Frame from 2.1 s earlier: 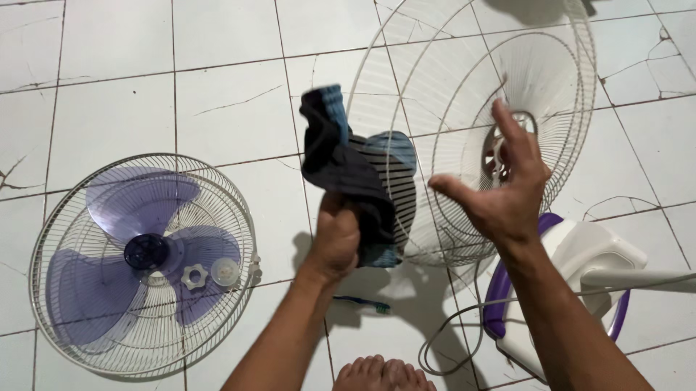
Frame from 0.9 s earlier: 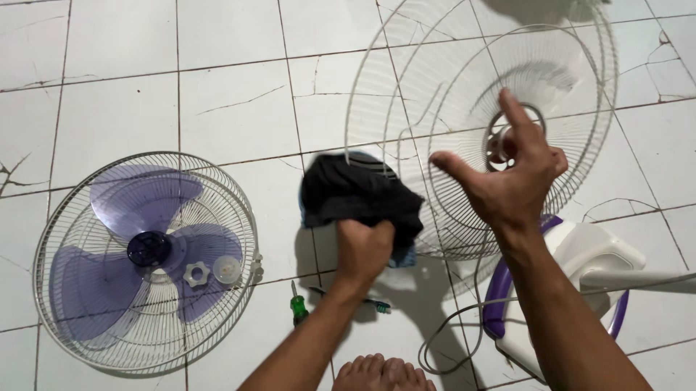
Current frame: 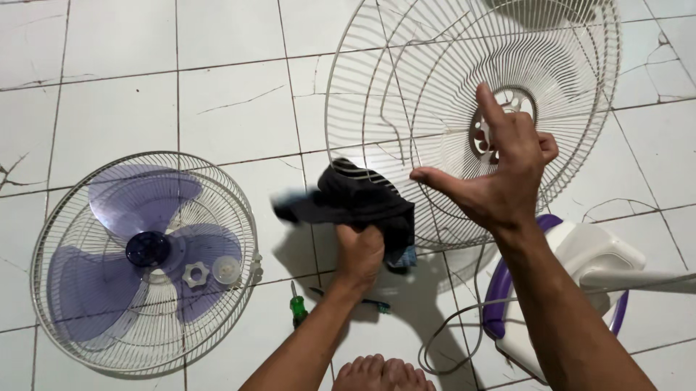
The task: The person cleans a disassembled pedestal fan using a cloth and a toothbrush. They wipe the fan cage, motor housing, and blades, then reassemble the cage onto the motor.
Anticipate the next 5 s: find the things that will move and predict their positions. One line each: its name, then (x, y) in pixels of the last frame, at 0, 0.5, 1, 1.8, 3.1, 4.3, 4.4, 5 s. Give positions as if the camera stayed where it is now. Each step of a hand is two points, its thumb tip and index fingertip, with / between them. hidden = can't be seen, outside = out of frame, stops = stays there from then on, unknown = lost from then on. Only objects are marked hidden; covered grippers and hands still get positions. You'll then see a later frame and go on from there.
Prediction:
white wire rear fan cage: (481, 114) (472, 113) (460, 104) (493, 101) (478, 101) (407, 105) (404, 116) (431, 123)
black and blue cloth: (359, 209) (369, 205) (352, 178) (408, 146) (372, 207) (360, 223) (360, 226) (361, 230)
left hand: (387, 214)/(385, 203) (387, 208)/(390, 205) (345, 166)/(364, 170) (423, 147)/(428, 155) (371, 190)/(371, 178) (351, 200)/(350, 199) (355, 204)/(355, 207) (360, 209)/(354, 219)
right hand: (416, 182)/(481, 90) (466, 140)/(512, 91) (407, 259)/(471, 197) (582, 178)/(596, 161) (556, 185)/(563, 171) (629, 273)/(642, 267) (573, 248)/(583, 236) (475, 197)/(472, 188)

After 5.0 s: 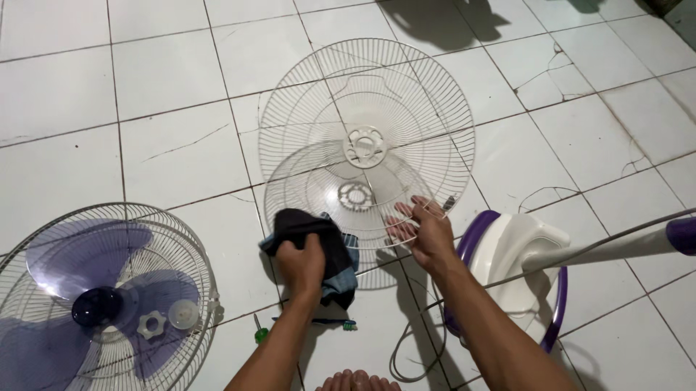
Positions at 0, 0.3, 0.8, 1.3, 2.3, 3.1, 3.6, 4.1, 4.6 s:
white wire rear fan cage: (365, 144) (355, 154) (332, 150) (344, 147) (383, 132) (416, 125) (365, 147) (353, 159) (343, 173)
black and blue cloth: (318, 255) (328, 227) (363, 214) (348, 186) (348, 196) (277, 223) (327, 215) stops
left hand: (313, 234)/(309, 246) (374, 207)/(367, 221) (391, 192)/(379, 186) (406, 168)/(395, 150) (370, 193)/(380, 187) (252, 192)/(236, 196) (255, 211)/(289, 201) (287, 218)/(289, 217) (279, 229)/(283, 229)
right hand: (416, 206)/(414, 197) (407, 216)/(405, 198) (410, 224)/(404, 191) (419, 226)/(411, 195) (444, 222)/(447, 191) (453, 211)/(466, 184) (420, 223)/(425, 196) (408, 231)/(413, 204) (405, 208)/(431, 193)

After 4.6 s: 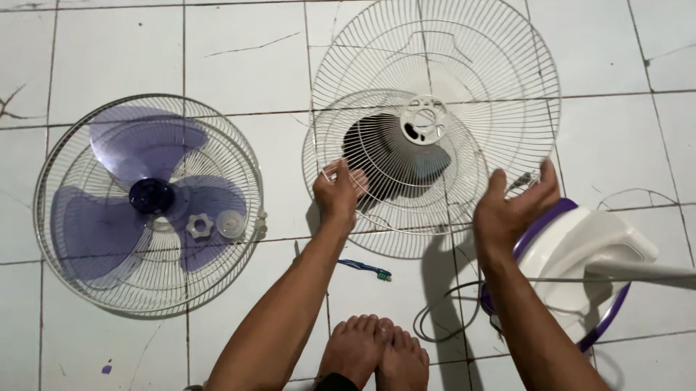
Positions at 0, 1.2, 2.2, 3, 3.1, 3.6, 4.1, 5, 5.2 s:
white wire rear fan cage: (431, 115) (418, 123) (433, 135) (488, 28) outside outside hidden hidden hidden
left hand: (343, 161)/(345, 162) (326, 171)/(332, 169) (325, 162)/(331, 164) (378, 78)/(379, 78) (381, 60)/(381, 63) outside outside outside outside
right hand: (495, 174)/(535, 164) (186, 237)/(188, 234) (199, 150)/(187, 145) (690, 130)/outside outside outside unknown

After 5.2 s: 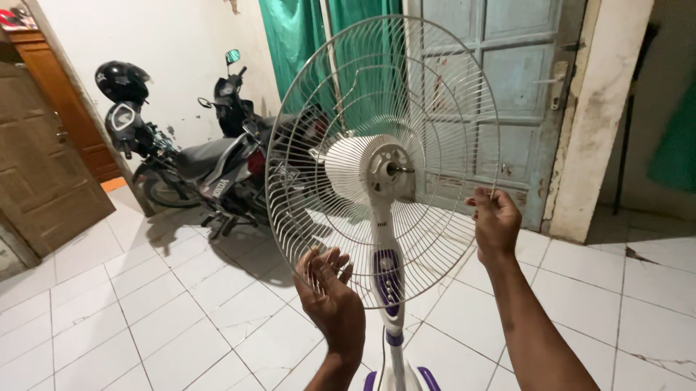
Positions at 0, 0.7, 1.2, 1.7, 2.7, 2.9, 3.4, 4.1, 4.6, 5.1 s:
white wire rear fan cage: (386, 165) (389, 163) (386, 167) (380, 166) (384, 170) (382, 166) (401, 160) (222, 277) outside outside
left hand: (322, 262)/(320, 248) (329, 251)/(331, 241) (329, 255)/(332, 243) (343, 261)/(331, 248) (333, 259)/(327, 240) (331, 257)/(327, 239) (338, 261)/(330, 236) outside outside outside
right hand: (479, 191)/(478, 195) (482, 188)/(481, 196) (474, 189)/(473, 196) (466, 181)/(464, 189) (507, 176)/(513, 176) (462, 171)/(462, 166) (485, 286)/(476, 284) (345, 322)/(348, 309) outside outside

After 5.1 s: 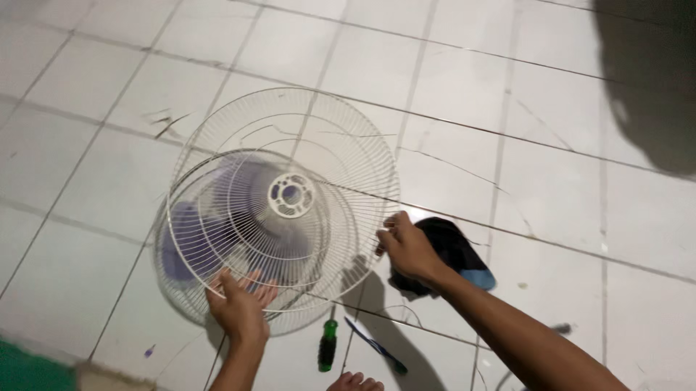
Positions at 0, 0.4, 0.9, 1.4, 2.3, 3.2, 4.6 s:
white wire rear fan cage: (286, 198) (236, 226) (230, 228) (243, 223) stops
black and blue cloth: (444, 256) (444, 256) (444, 256) (444, 256) (441, 272) (393, 338) hidden
white plastic lobed lock nut: hidden hidden hidden (273, 256) (298, 239) stops
left hand: (225, 275)/(224, 271) (186, 302)/(187, 298) (195, 302)/(175, 307) (209, 289)/(166, 287) (436, 303)/(454, 265) (377, 367)/(398, 328) unknown
right hand: (382, 233)/(387, 230) (314, 235)/(322, 230) (309, 237)/(326, 216) (284, 265)/(278, 243) (438, 299)/(452, 275) outside outside

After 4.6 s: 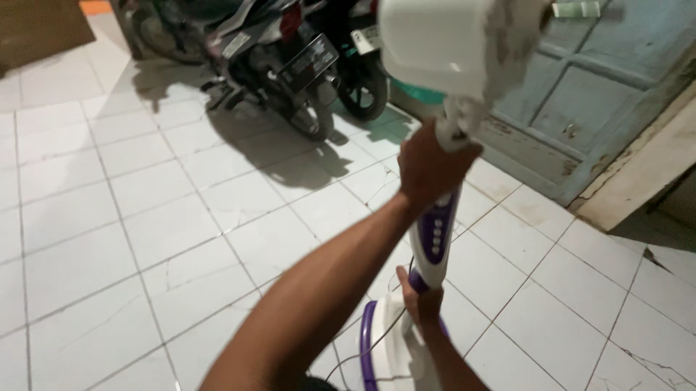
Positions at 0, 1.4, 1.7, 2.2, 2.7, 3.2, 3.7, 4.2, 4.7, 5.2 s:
white and purple fan stand with motor: (437, 228) (304, 363) stops
left hand: (480, 147)/(452, 129) (242, 336)/(236, 336) (242, 341)/(237, 342) (244, 350)/(239, 351) (244, 348)/(241, 352) (242, 347)/(237, 351) (237, 356)/(234, 367) (234, 355)/(231, 367) (234, 352)/(231, 363) (237, 353)/(234, 369)
right hand: (400, 271)/(412, 273) (392, 390)/(393, 384) (391, 389)/(390, 383) (393, 390)/(395, 381) (397, 386)/(397, 370) (394, 388)/(395, 369) (397, 384)/(391, 367) (392, 388)/(390, 371) (392, 387)/(395, 371) (386, 383)/(393, 372)

